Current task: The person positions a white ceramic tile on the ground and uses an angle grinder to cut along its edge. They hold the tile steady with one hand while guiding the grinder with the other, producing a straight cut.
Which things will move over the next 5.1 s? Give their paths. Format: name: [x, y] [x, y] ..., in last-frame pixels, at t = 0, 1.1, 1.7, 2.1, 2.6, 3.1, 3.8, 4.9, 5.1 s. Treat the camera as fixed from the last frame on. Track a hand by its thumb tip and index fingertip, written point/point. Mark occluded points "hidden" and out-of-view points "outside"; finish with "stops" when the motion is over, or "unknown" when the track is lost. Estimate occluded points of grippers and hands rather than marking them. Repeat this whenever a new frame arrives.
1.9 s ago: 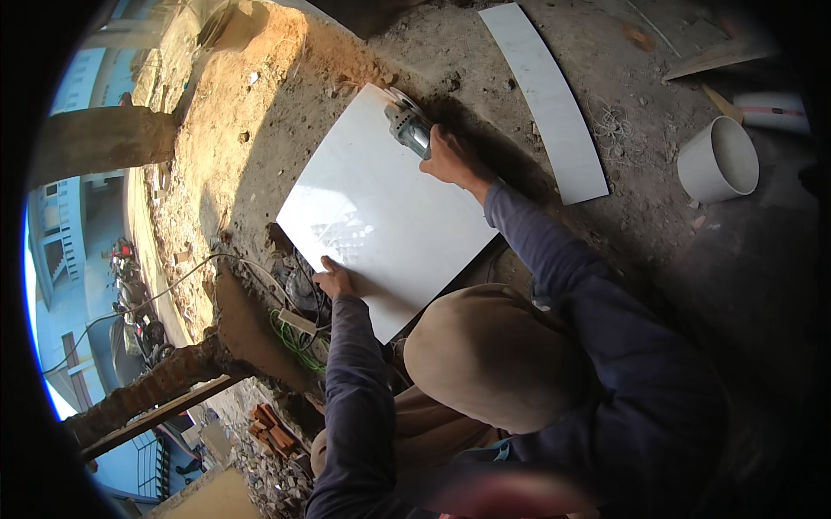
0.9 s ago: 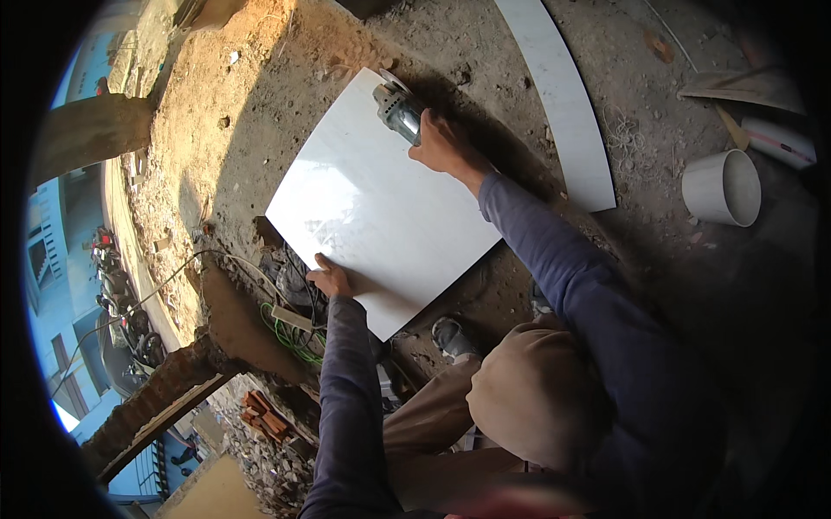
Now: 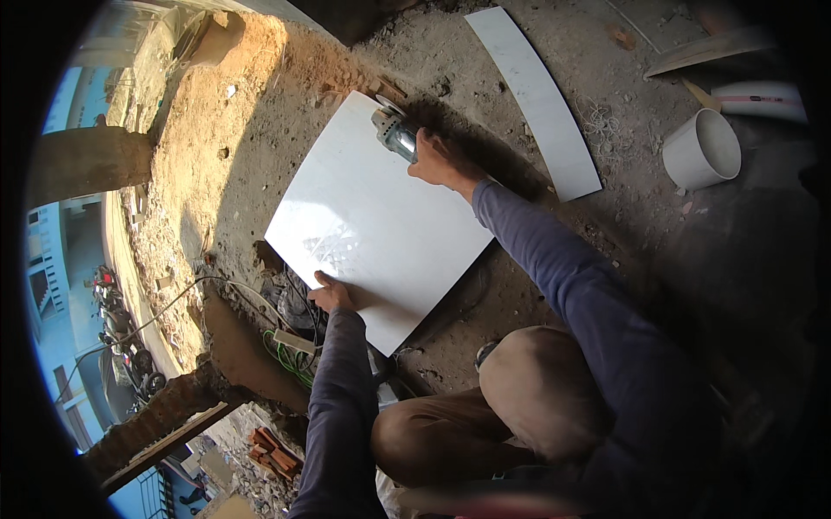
angle grinder: [397, 134] [408, 140] [416, 144] [420, 147] [427, 153] [432, 157] [436, 160] [444, 166] [447, 169]
left hand: [317, 269]/[318, 292] [312, 267]/[308, 291] [311, 267]/[305, 291] stops
right hand: [417, 166]/[426, 135] [427, 171]/[435, 143] [434, 180]/[443, 147] [441, 183]/[448, 150] [448, 190]/[456, 152] [452, 193]/[462, 156] [458, 197]/[466, 159] [465, 205]/[474, 168] [467, 207]/[476, 169]

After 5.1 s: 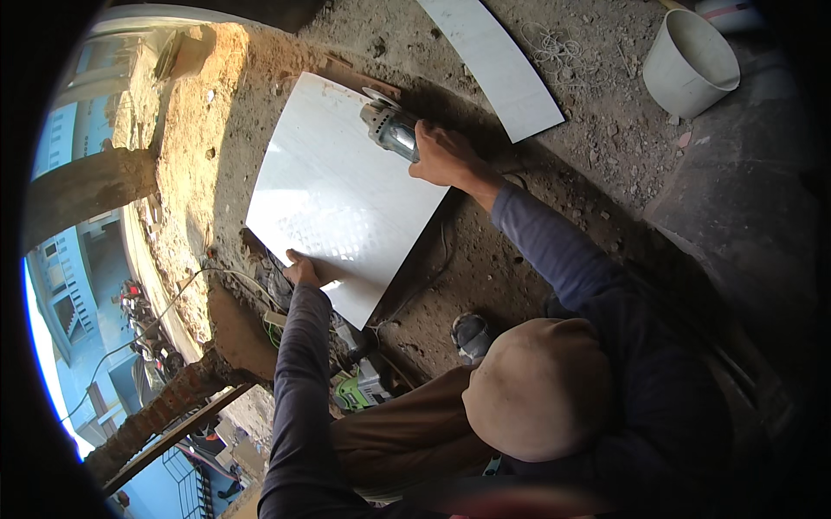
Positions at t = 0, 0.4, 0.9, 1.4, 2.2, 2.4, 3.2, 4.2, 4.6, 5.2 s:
angle grinder: [391, 128] [394, 129] [400, 133] [406, 138] [417, 143] [419, 145] [432, 153] [448, 167] [458, 172] [467, 178]
right hand: [418, 165]/[425, 124] [422, 168]/[430, 131] [428, 171]/[435, 134] [434, 174]/[441, 140] [445, 181]/[452, 147] [448, 183]/[455, 150] [462, 193]/[471, 162] [478, 206]/[487, 179] [488, 215]/[498, 184] [496, 220]/[506, 192]

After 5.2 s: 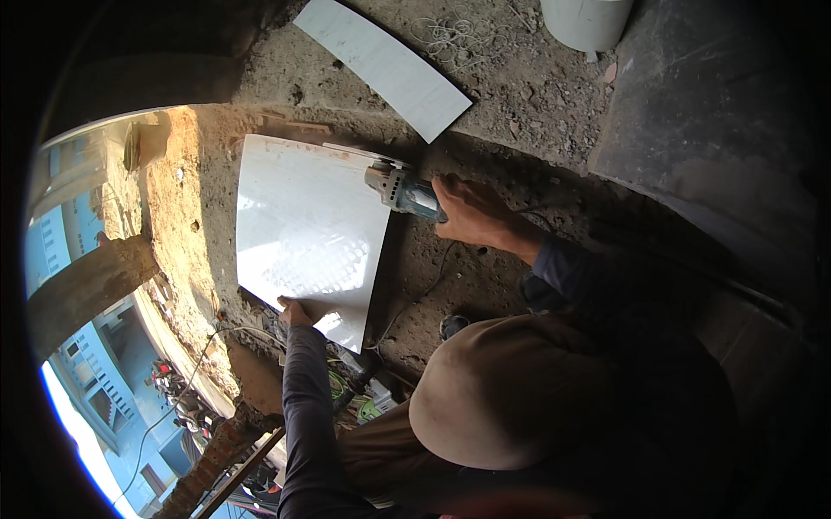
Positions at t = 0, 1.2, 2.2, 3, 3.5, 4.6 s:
angle grinder: [403, 189] [362, 176] [372, 179] [375, 180] [379, 181] [386, 185]
right hand: [443, 220]/[444, 190] [398, 199]/[393, 166] [409, 204]/[406, 168] [414, 206]/[413, 174] [419, 206]/[418, 178] [426, 211]/[427, 184]

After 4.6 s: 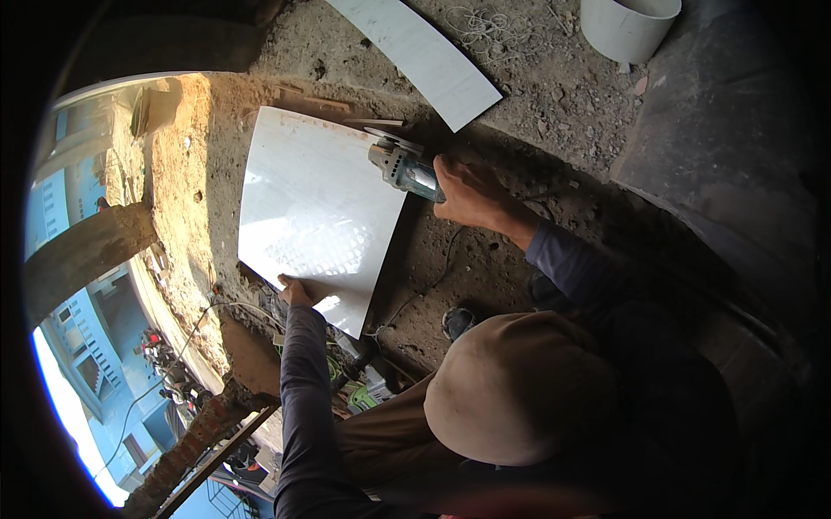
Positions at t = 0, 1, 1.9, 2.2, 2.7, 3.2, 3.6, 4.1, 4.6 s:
angle grinder: [404, 170] [412, 172] [411, 173] [423, 171] [414, 171] stops
right hand: [442, 200]/[446, 174] [452, 203]/[452, 173] [453, 204]/[453, 173] [460, 205]/[463, 173] [451, 204]/[455, 172] [445, 208]/[450, 177] stops

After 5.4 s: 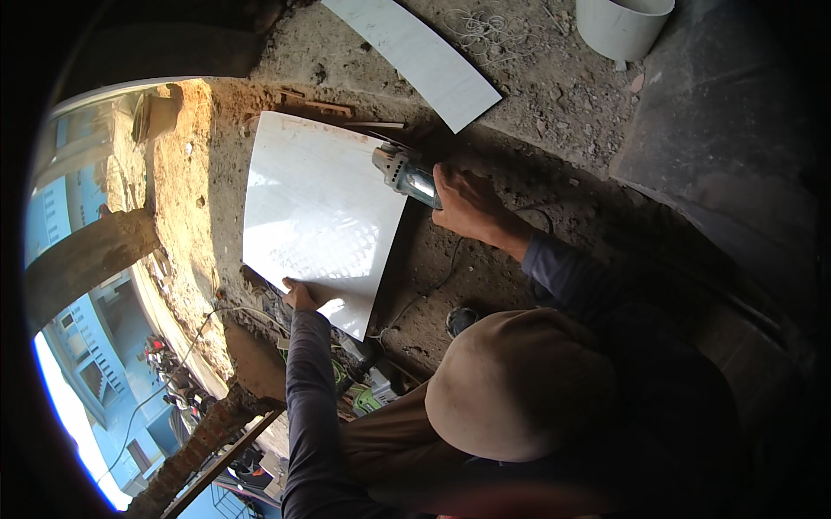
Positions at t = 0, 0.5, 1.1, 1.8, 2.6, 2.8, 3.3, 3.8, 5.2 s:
angle grinder: [406, 175] [408, 175] [407, 175] [385, 153] [365, 146] [330, 142] [280, 130] stops
left hand: [283, 272]/[291, 291] [283, 273]/[291, 293] [283, 274]/[291, 292] [291, 274]/[287, 292] [398, 250]/[360, 215] [389, 248]/[364, 217] stops
right hand: [442, 206]/[444, 178] [441, 209]/[447, 179] [445, 206]/[445, 175] [419, 186]/[422, 151] [396, 182]/[398, 142] [362, 171]/[361, 129] [303, 149]/[304, 119] stops

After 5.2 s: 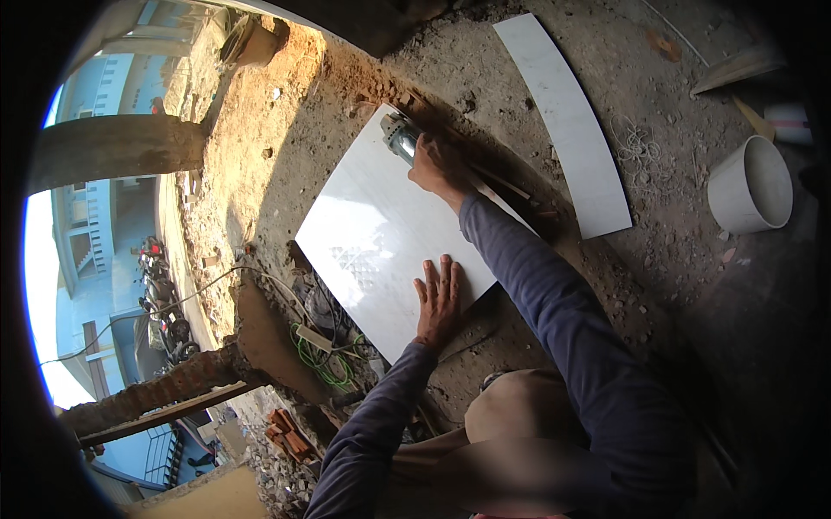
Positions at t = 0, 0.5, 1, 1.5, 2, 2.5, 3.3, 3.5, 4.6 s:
angle grinder: [401, 138] [412, 147] [408, 144] [395, 133] [385, 124] [393, 132] [414, 151] [419, 156] [443, 176]
right hand: [420, 165]/[428, 140] [429, 178]/[440, 152] [425, 173]/[436, 147] [413, 157]/[421, 134] [401, 149]/[410, 121] [414, 156]/[421, 133] [430, 184]/[442, 156] [439, 186]/[448, 161] [458, 213]/[472, 176]

